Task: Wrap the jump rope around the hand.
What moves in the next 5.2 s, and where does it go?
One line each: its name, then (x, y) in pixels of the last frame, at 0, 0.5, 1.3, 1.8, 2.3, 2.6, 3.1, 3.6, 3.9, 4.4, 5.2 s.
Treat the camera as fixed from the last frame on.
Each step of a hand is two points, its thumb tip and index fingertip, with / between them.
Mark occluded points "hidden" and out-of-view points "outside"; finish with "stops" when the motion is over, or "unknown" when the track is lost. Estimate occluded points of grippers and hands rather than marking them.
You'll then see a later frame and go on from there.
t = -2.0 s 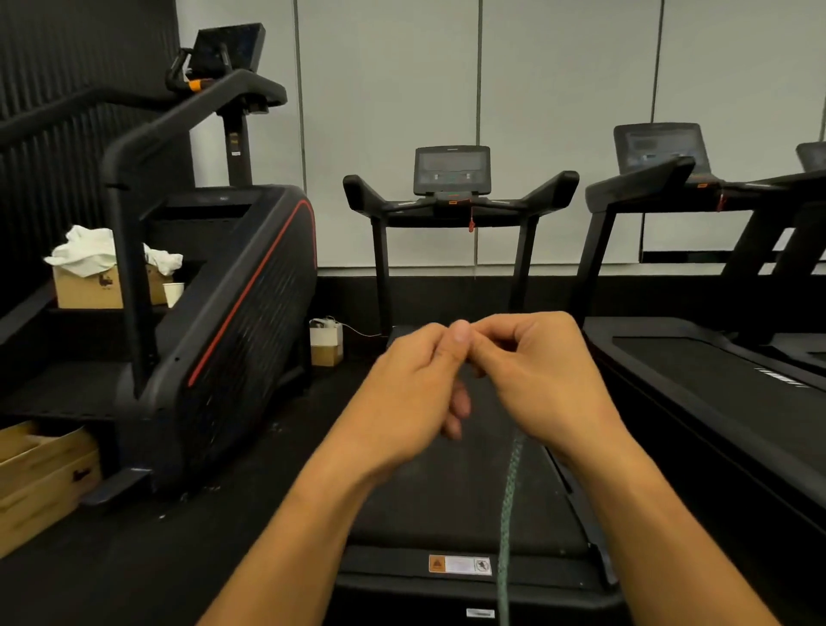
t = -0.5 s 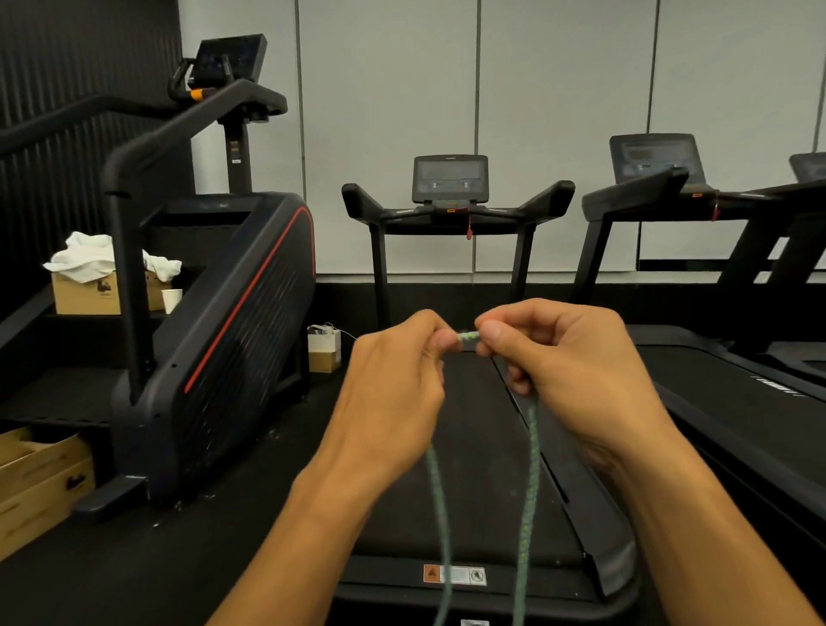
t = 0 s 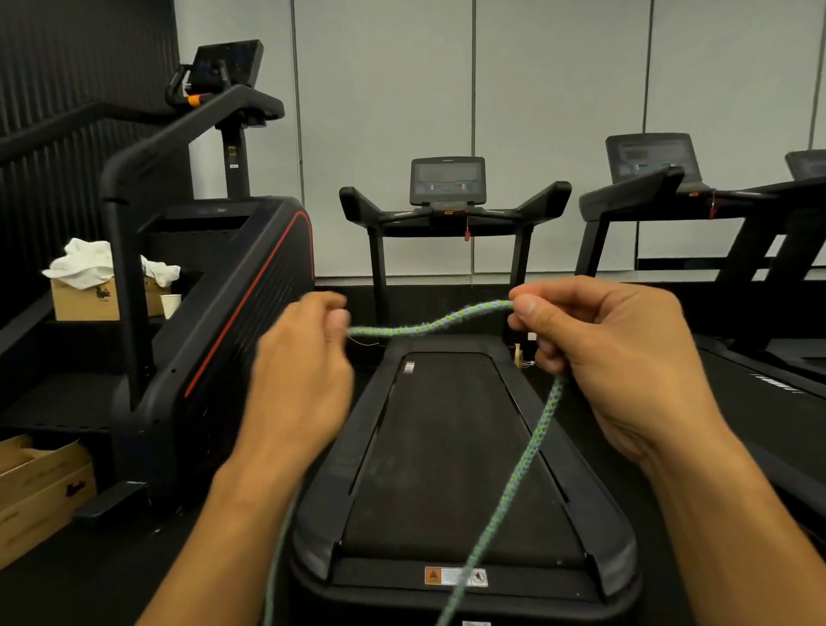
green jump rope with blue handles: (445, 320) (524, 443) (499, 410) (528, 421) (527, 403) (464, 332) (512, 419) (416, 315) (512, 449) (489, 422) (443, 430)
left hand: (337, 308)/(349, 303) (475, 330)/(473, 333) (488, 310)/(503, 313) (477, 335)/(478, 376) (411, 299)/(420, 296) (434, 309)/(434, 347) (482, 313)/(499, 315) (298, 296)/(317, 319) (489, 311)/(496, 312) (454, 298)/(455, 333) (477, 465)/(564, 399)
right hand: (514, 300)/(510, 297) (463, 340)/(462, 341) (453, 334)/(437, 333) (484, 327)/(475, 324) (485, 321)/(473, 315) (488, 339)/(479, 335) (469, 330)/(454, 326) (512, 320)/(494, 311) (479, 325)/(464, 316) (482, 314)/(468, 295) (460, 352)/(451, 344)

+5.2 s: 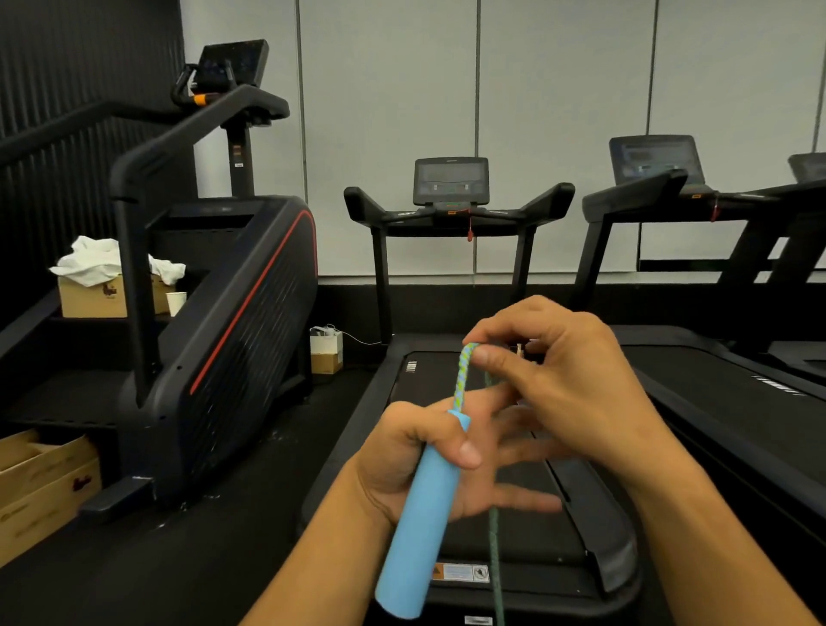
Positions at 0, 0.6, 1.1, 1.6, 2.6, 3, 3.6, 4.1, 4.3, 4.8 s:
green jump rope with blue handles: (454, 426) (485, 487) (392, 437) (380, 366) (450, 314) (421, 293) (470, 341) (480, 369) (462, 350) (393, 319)
left hand: (487, 458)/(570, 397) (515, 545)/(655, 492) (447, 414)/(517, 275) (431, 337)/(506, 293) (526, 296)/(626, 207) (446, 251)/(509, 194) (515, 348)/(618, 319) (538, 372)/(649, 350) (533, 345)/(625, 196) (392, 283)/(474, 214)
right hand: (471, 351)/(462, 343) (453, 425)/(440, 428) (434, 440)/(441, 474) (423, 396)/(458, 410) unknown

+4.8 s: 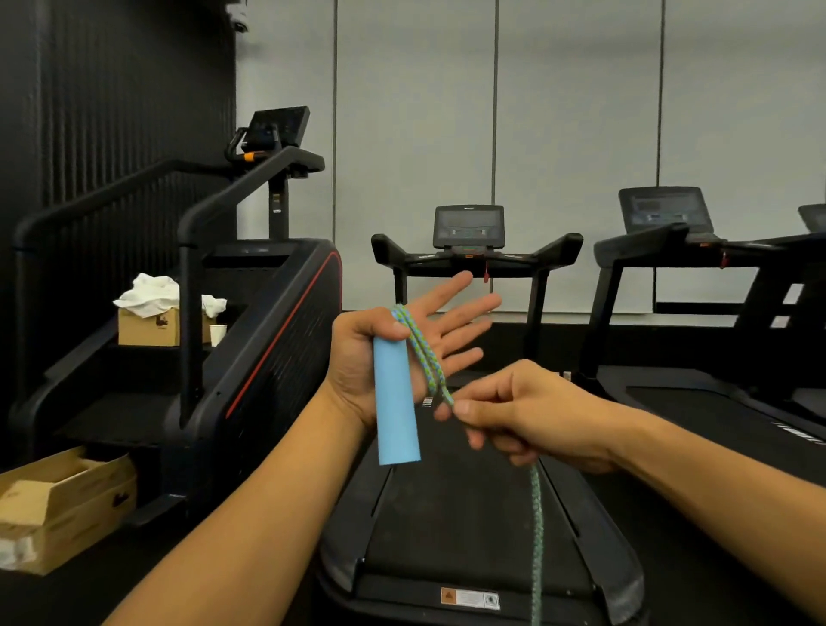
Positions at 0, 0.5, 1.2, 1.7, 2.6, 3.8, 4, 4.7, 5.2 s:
green jump rope with blue handles: (425, 359) (449, 404) (479, 402) (447, 370) (460, 357) (417, 347) (427, 380) (445, 388) (452, 404)
left hand: (427, 338)/(480, 288) (469, 404)/(527, 390) (509, 427)/(587, 390) (458, 390)/(518, 271) (481, 399)/(550, 344) (424, 368)/(475, 281) (431, 385)/(489, 357) (457, 404)/(523, 364) (461, 438)/(536, 373)
right hand: (450, 406)/(436, 421) (443, 356)/(476, 345) (470, 346)/(473, 345) (459, 364)/(444, 382) (456, 319)/(478, 312) (469, 392)/(463, 399) (468, 367)/(463, 366) (446, 341)/(459, 332) (457, 335)/(447, 360)

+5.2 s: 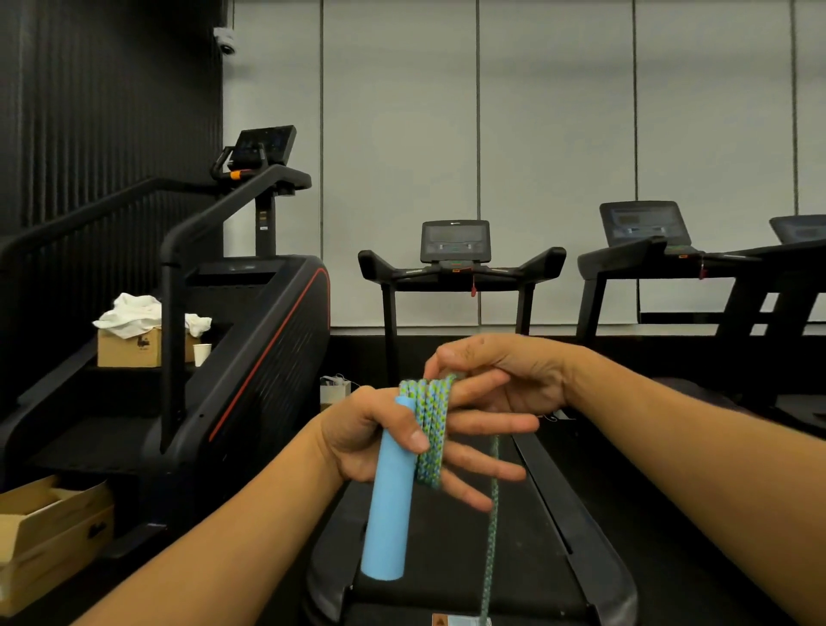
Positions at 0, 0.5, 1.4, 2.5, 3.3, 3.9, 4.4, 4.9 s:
green jump rope with blue handles: (431, 426) (412, 365) (399, 344) (448, 350) (418, 335) (404, 326) (410, 364) (436, 367)
left hand: (439, 463)/(515, 392) (412, 380)/(475, 294) (405, 357)/(467, 337) (463, 379)/(527, 314) (424, 356)/(465, 272) (405, 321)/(459, 291) (412, 372)/(477, 355) (456, 398)/(506, 348)
right hand: (435, 356)/(426, 381) (442, 363)/(410, 357) (417, 320)/(438, 318) (549, 321)/(557, 313) (432, 390)/(415, 410) (492, 415)/(490, 439) (461, 322)/(472, 343) (441, 310)/(459, 329)

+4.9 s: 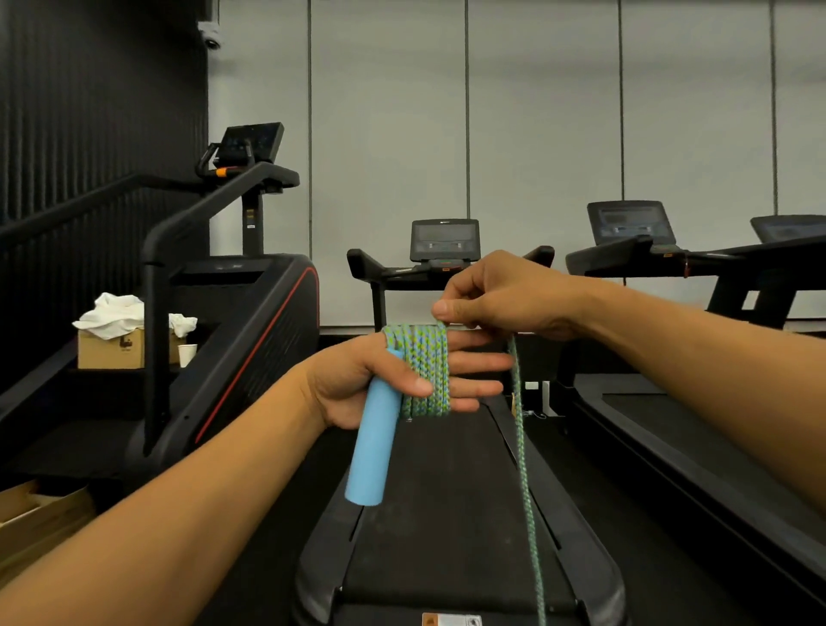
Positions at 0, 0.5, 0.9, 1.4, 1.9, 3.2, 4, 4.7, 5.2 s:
green jump rope with blue handles: (423, 365) (423, 360) (412, 372) (425, 360) (417, 366) (414, 391) (386, 320) (415, 371) (424, 369)
left hand: (443, 397)/(494, 346) (438, 322)/(481, 341) (437, 357)/(477, 337) (441, 388)/(483, 333) (444, 380)/(477, 348) (438, 375)/(476, 354) (402, 342)/(439, 278) (417, 387)/(477, 367) (443, 401)/(502, 347)
right hand: (428, 308)/(446, 327) (415, 301)/(425, 320) (410, 303)/(416, 320) (415, 310)/(440, 325) (412, 319)/(425, 340) (412, 324)/(423, 341) (419, 357)/(413, 362) (431, 347)/(458, 351) (445, 305)/(435, 313)

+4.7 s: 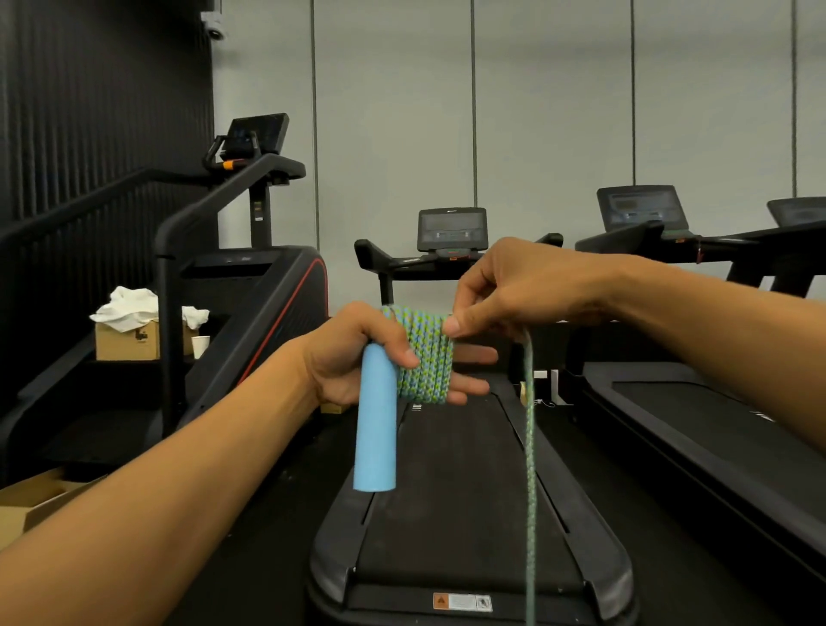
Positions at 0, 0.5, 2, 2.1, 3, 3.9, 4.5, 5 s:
green jump rope with blue handles: (423, 355) (433, 353) (407, 301) (404, 299) (443, 334) (395, 283) (397, 310) (407, 306)
left hand: (426, 369)/(484, 351) (451, 382)/(509, 331) (402, 314)/(450, 262) (400, 313)/(448, 263) (456, 367)/(509, 313) (403, 285)/(434, 252) (402, 310)/(437, 284) (411, 329)/(454, 297)
right hand: (439, 331)/(465, 336) (453, 291)/(442, 299) (438, 344)/(421, 343) (437, 347)/(420, 358) (464, 288)/(461, 289) (445, 343)/(433, 354) (448, 339)/(468, 357) (438, 283)/(441, 287)

